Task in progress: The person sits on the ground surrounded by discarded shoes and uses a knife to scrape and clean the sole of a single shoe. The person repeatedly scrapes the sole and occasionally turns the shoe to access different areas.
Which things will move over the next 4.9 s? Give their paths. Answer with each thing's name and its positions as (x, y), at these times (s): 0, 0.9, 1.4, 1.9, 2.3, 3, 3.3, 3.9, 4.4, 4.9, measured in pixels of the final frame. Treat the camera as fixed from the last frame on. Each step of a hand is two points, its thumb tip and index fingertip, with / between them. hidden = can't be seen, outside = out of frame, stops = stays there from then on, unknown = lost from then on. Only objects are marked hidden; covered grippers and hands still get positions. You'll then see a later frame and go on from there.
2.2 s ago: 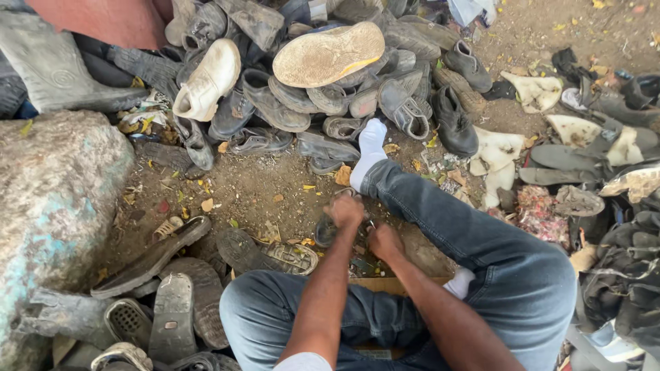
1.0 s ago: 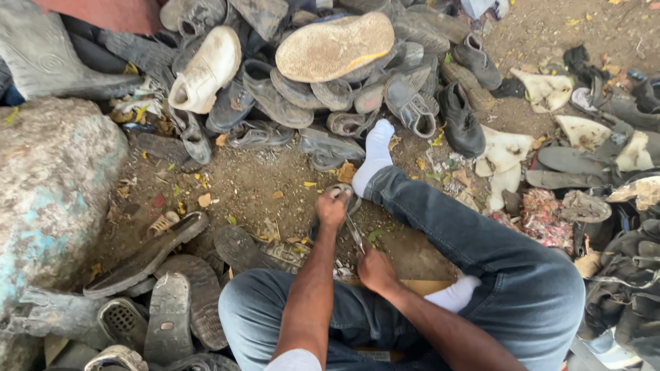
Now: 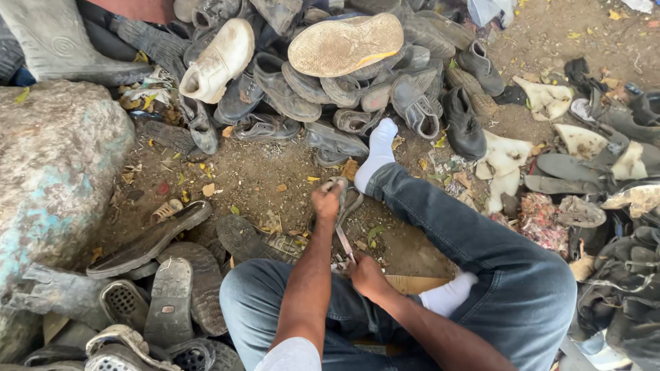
knife: (345, 245) (369, 223) (368, 239) (358, 242) (360, 245) (371, 249) hidden hidden hidden (378, 233)
worn gray-brown shoe (upper): (336, 200) (344, 200) (345, 201) (345, 199) (351, 201) (336, 211) (329, 203) (332, 204) (333, 203) (330, 211)
left hand: (343, 177)/(343, 176) (361, 196)/(340, 190) (361, 198)/(342, 195) (359, 194)/(342, 195) (358, 190)/(343, 194) (341, 189)/(339, 197) (335, 197)/(319, 201) (330, 205)/(322, 212) (333, 204)/(321, 208) (325, 211)/(318, 218)
right hand: (349, 262)/(349, 260) (368, 227)/(370, 224) (369, 252)/(372, 254) (359, 255)/(361, 254) (359, 258)/(363, 253) (373, 257)/(378, 250) (366, 209)/(366, 195) (353, 208)/(350, 193) (366, 229)/(363, 222) (384, 242)/(378, 231)

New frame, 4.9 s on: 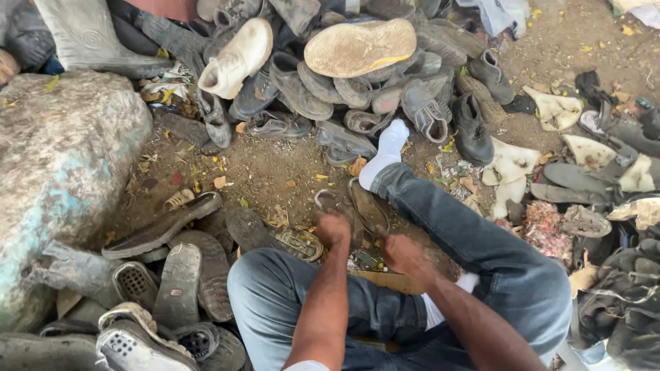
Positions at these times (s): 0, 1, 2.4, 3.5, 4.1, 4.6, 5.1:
knife: (383, 235) hidden (383, 225) (375, 212) (382, 199) (389, 197) (380, 200)
worn gray-brown shoe (upper): (336, 211) (318, 214) (478, 191) hidden hidden hidden hidden
dusty black shoe: (345, 139) (345, 139) (345, 139) (345, 139) (315, 162) (351, 205) (345, 201)
left hand: (331, 211)/(324, 217) (325, 209)/(313, 213) (485, 206)/(484, 187) (283, 174)/(286, 168) (323, 155)/(312, 149) (360, 239)/(342, 222) (356, 212)/(352, 211)
right hand: (389, 243)/(383, 233) (388, 247)/(393, 247) (383, 234)/(382, 222) (374, 221)/(378, 204) (381, 215)/(386, 198) (390, 215)/(394, 199) (381, 217)/(385, 200)

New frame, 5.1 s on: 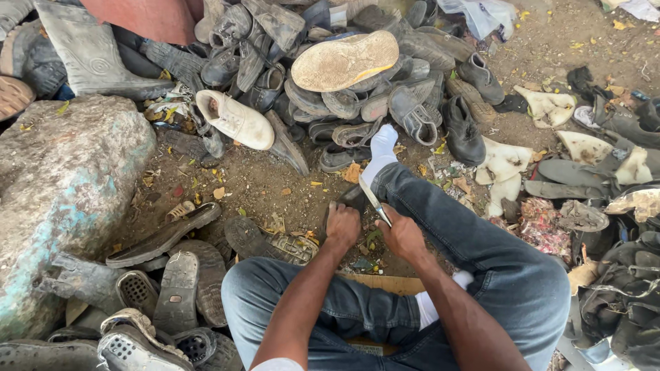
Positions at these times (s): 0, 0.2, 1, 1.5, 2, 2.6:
knife: (376, 205) (374, 208) (387, 228) (351, 204) (354, 219) (352, 224)
dusty black shoe: (344, 208) (345, 195) (344, 191) (341, 200) stops
left hand: (355, 219)/(353, 218) (348, 211)/(351, 212) (342, 197)/(344, 194) (340, 211)/(342, 206) (340, 216)/(341, 210) (337, 214)/(340, 212)
right hand: (378, 222)/(382, 205) (382, 226)/(384, 218) (388, 238)/(392, 232) (356, 224)/(358, 208) (362, 243)/(364, 226) (356, 240)/(357, 229)

